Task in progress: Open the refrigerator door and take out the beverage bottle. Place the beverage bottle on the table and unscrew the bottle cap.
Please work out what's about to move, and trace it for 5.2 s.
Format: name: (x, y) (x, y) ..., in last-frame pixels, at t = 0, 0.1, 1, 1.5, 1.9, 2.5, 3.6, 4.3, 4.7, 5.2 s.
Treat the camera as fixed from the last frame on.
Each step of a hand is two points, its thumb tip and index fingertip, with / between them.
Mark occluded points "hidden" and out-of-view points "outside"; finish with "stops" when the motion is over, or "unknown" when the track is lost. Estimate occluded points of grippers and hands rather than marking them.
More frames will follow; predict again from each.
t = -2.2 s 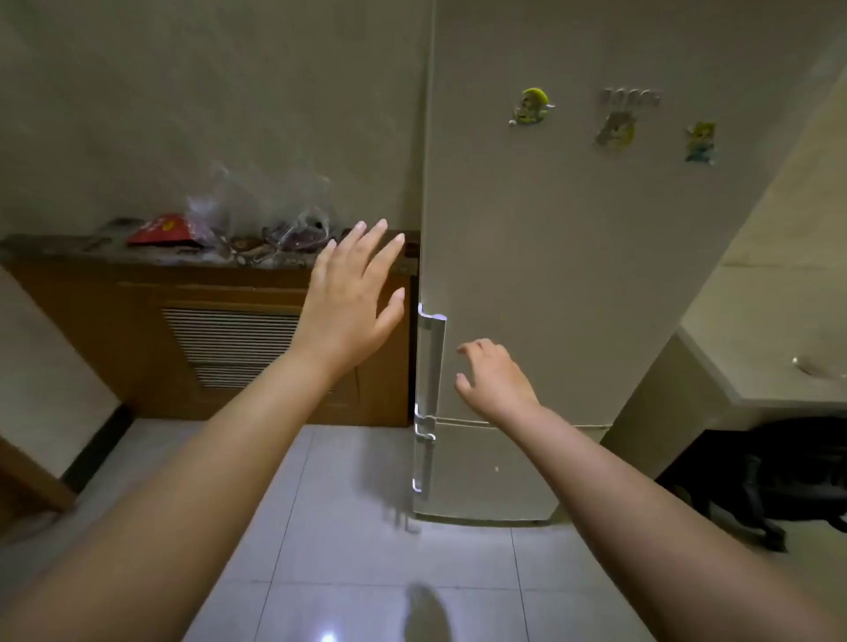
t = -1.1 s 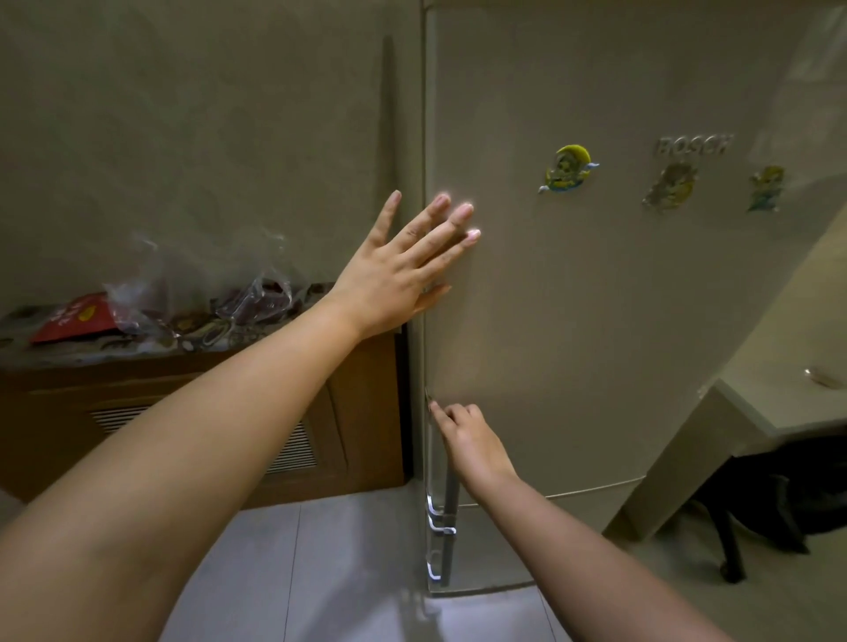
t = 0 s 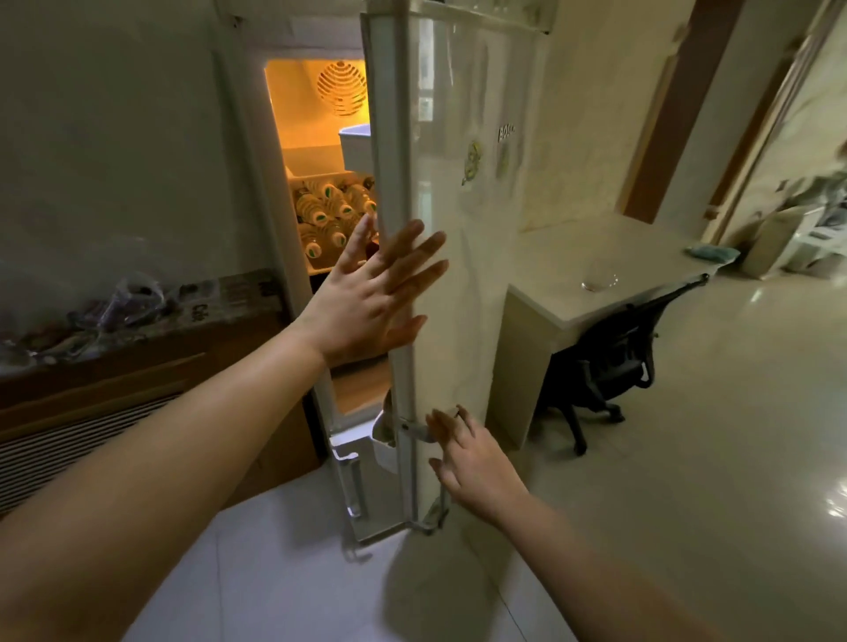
white upper refrigerator door: (450, 265) (457, 269) (603, 281) (632, 264) (634, 268) (627, 257) (476, 413) stops
dark red beverage bottle: hidden hidden (583, 324) (583, 324) (644, 282) (655, 285) outside outside outside (766, 310)
white bottle cap: hidden hidden (608, 219) (608, 219) (650, 210) (670, 216) outside outside outside (826, 265)
left hand: (423, 307)/(445, 253) (455, 320)/(480, 267) (604, 317)/(640, 271) (612, 321)/(631, 265) (673, 311)/(632, 245) (668, 316)/(648, 241) (846, 478)/outside outside outside (768, 328)/(754, 287)
right hand: (433, 461)/(437, 425) (461, 471)/(462, 430) (634, 441)/(689, 393) (668, 411)/(740, 350) (693, 410)/(756, 353) (709, 404)/(758, 351) outside outside outside (813, 316)/(796, 308)

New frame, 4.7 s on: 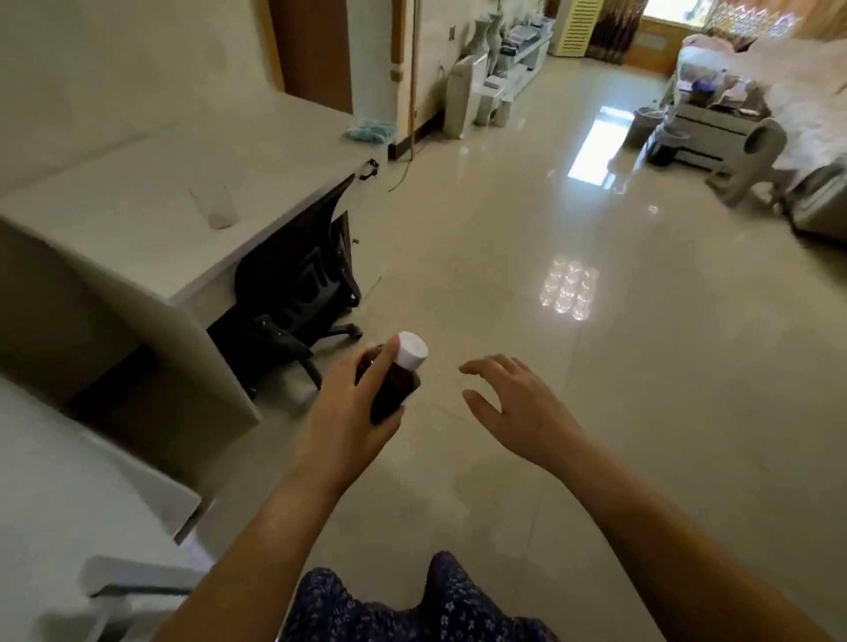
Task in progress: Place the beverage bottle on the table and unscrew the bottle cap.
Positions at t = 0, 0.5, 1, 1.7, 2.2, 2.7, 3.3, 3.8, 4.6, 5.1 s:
dark red beverage bottle: (390, 387) (323, 249) (230, 196) (173, 195) (166, 195) (171, 205) (162, 194) (164, 197) stops
white bottle cap: (410, 351) (328, 198) (217, 148) (150, 156) (150, 163) (139, 155) (134, 152) (137, 150) (179, 132) (252, 191)
left hand: (402, 409)/(395, 334) (343, 266)/(305, 216) (250, 206)/(201, 171) (190, 195)/(141, 176) (187, 197)/(140, 181) (186, 194)/(154, 195) (179, 191)/(150, 182) (180, 193)/(145, 183) (187, 204)/(130, 187) (187, 206)/(133, 184)
right hand: (467, 389)/(461, 365) (384, 236)/(372, 225) (277, 175)/(266, 170) (211, 154)/(200, 153) (185, 160)/(173, 159) (135, 177)/(136, 174) (130, 173)/(126, 173) (135, 169)/(117, 167) (180, 144)/(175, 135) (254, 197)/(250, 191)

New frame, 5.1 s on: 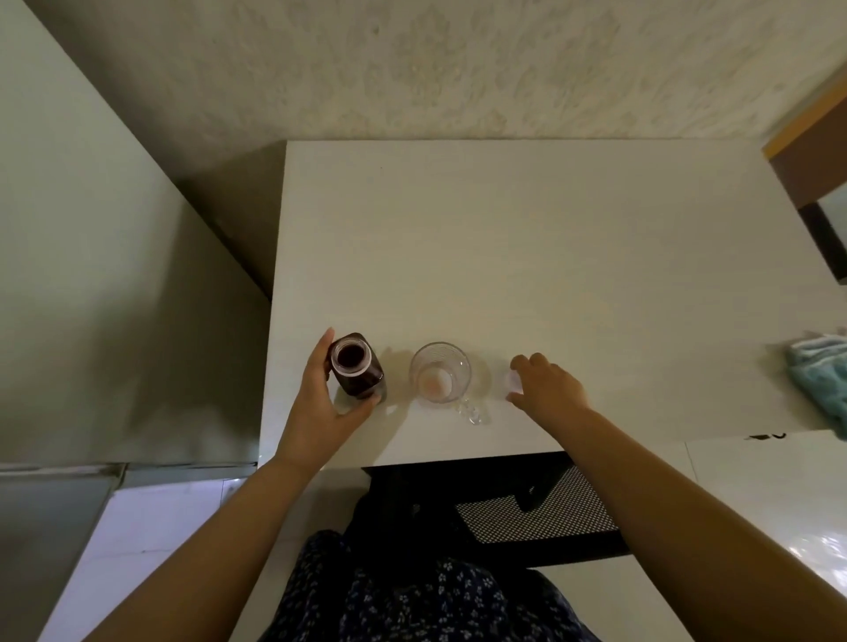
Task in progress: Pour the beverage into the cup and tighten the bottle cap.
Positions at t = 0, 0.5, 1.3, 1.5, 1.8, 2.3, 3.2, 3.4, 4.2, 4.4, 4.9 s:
dark red beverage bottle: (357, 371) (358, 371) (367, 349) (372, 349) (364, 340) (362, 334) (363, 331) (364, 332) (380, 354) (376, 361) (363, 372)
white bottle cap: (513, 381) (515, 383) (518, 385) (518, 385) (518, 385) (518, 385) (518, 385) (518, 385) (518, 385) (510, 381) (345, 353)
left hand: (376, 397)/(332, 330) (378, 398)/(340, 337) (377, 377)/(386, 314) (379, 377)/(393, 317) (368, 370)/(392, 314) (359, 366)/(394, 315) (358, 362)/(400, 315) (359, 362)/(399, 316) (398, 381)/(368, 318) (397, 390)/(363, 329) (394, 386)/(353, 327)
right hand: (508, 390)/(517, 365) (468, 406)/(488, 358) (433, 404)/(468, 343) (433, 403)/(468, 342) (433, 403)/(468, 341) (434, 401)/(468, 342) (433, 401)/(469, 342) (433, 401)/(469, 343) (507, 387)/(508, 353) (510, 386)/(511, 361) (366, 355)/(351, 323)

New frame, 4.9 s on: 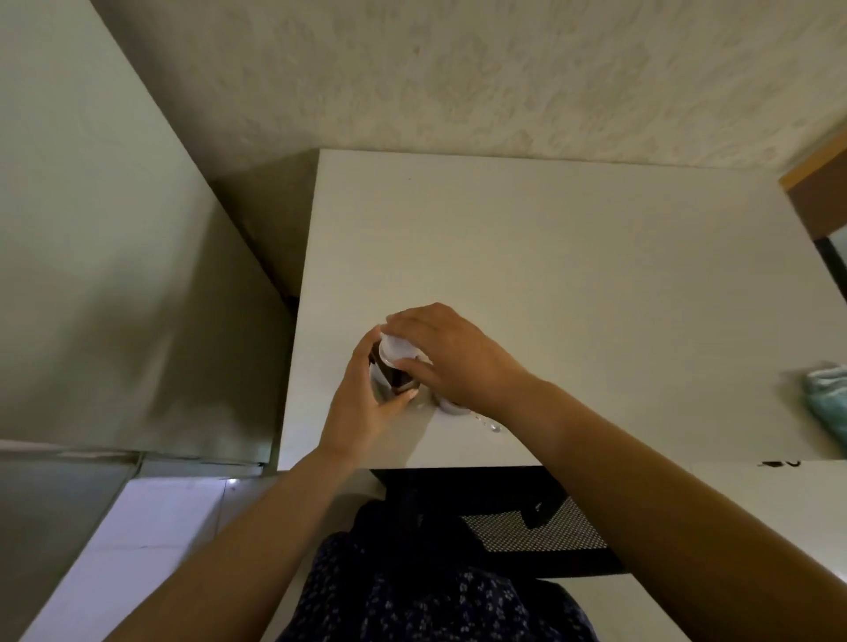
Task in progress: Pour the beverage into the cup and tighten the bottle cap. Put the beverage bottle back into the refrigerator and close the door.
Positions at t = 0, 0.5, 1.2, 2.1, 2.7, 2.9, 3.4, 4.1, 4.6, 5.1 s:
dark red beverage bottle: (393, 372) (396, 376) (392, 376) (390, 375) (377, 380) (312, 391) outside hidden hidden hidden
white bottle cap: (398, 347) (380, 350) (373, 357) (374, 352) (373, 364) (303, 382) outside hidden hidden hidden
left hand: (422, 388)/(385, 328) (415, 389)/(385, 334) (409, 389)/(386, 338) (407, 388)/(385, 339) (394, 397)/(377, 340) (321, 413)/(294, 354) outside unknown
right hand: (401, 355)/(386, 324) (375, 353)/(393, 329) (380, 362)/(383, 333) (388, 357)/(392, 340) (425, 361)/(431, 316) (386, 378)/(386, 327) outside unknown

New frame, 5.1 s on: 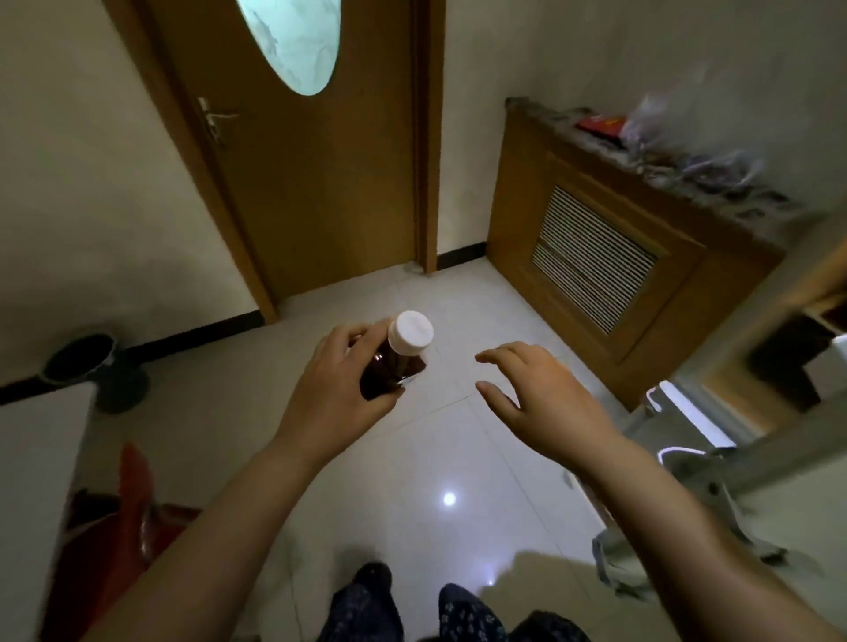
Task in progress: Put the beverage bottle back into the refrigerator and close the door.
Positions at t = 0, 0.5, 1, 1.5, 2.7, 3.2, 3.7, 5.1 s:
white upper refrigerator door: (774, 516) (774, 516) (774, 516) (774, 516) (774, 516) outside outside outside
dark red beverage bottle: (390, 364) (551, 250) (736, 214) outside outside outside outside hidden
white bottle cap: (412, 331) (581, 217) (803, 172) outside outside hidden hidden hidden
left hand: (401, 391)/(387, 321) (552, 273)/(578, 207) (729, 246)/(800, 157) outside outside outside outside outside
right hand: (478, 382)/(476, 354) (602, 276)/(617, 265) (720, 245)/(754, 240) (683, 227)/(734, 229) (793, 254)/outside (792, 280)/outside (783, 231)/outside outside

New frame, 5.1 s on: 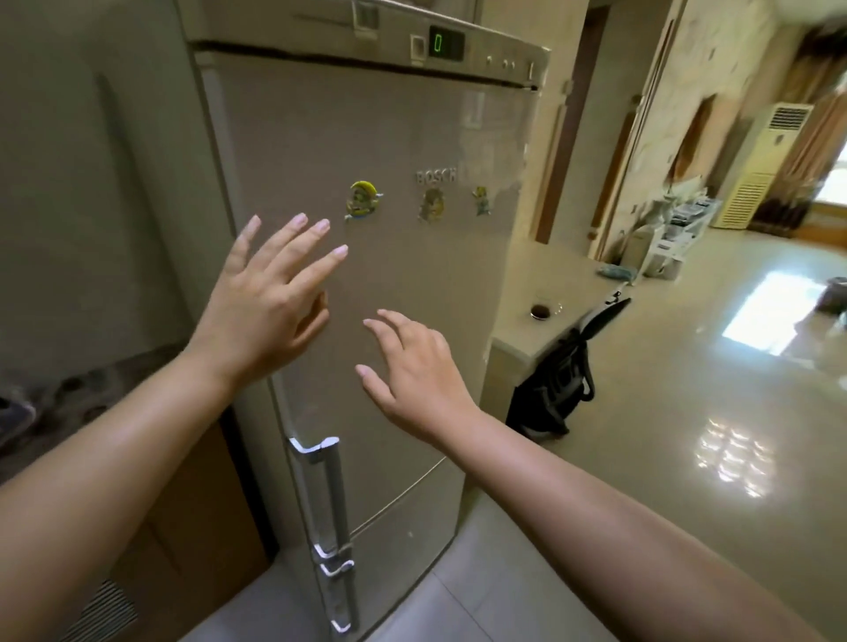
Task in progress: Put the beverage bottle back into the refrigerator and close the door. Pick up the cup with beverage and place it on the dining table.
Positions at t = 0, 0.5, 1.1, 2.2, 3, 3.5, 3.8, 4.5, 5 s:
clear glass cup with handle: (541, 306) (541, 306) (541, 306) (541, 306) (544, 303) (541, 303) (536, 302) (626, 364) (841, 508)
left hand: (321, 291)/(337, 243) (515, 347)/(525, 320) (620, 355)/(616, 340) (560, 301)/(533, 290) (558, 301)/(541, 289) (557, 296)/(535, 293) (551, 300)/(528, 292) (637, 353)/(636, 354) (821, 475)/outside
right hand: (362, 366)/(373, 327) (557, 389)/(560, 365) (672, 370)/(668, 362) (586, 280)/(578, 277) (568, 294)/(557, 291) (565, 293)/(555, 289) (561, 288)/(549, 283) (603, 331)/(584, 330) (769, 455)/(772, 476)

